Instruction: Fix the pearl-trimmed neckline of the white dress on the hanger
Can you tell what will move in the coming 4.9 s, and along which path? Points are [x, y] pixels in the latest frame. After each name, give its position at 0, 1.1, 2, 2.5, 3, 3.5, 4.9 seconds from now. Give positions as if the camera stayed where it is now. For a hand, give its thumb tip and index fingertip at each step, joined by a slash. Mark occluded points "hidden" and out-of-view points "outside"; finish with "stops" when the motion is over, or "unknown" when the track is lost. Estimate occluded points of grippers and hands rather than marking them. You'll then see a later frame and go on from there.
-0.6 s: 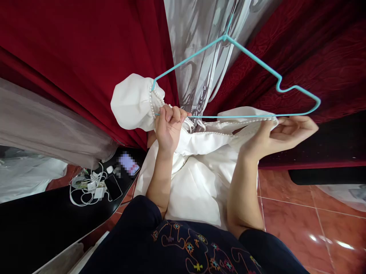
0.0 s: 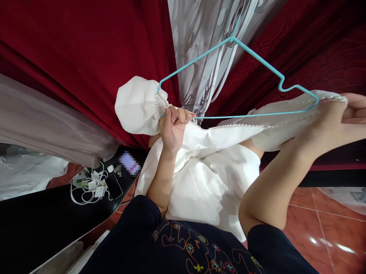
turquoise wire hanger: [233, 76] [226, 76] [227, 76] [227, 76] [225, 76] [226, 76] [217, 77]
left hand: [164, 106]/[172, 122] [163, 104]/[172, 122] [167, 101]/[175, 122] [193, 113]/[192, 113] [180, 118]/[201, 118] [158, 115]/[155, 98] [177, 120]/[179, 115]

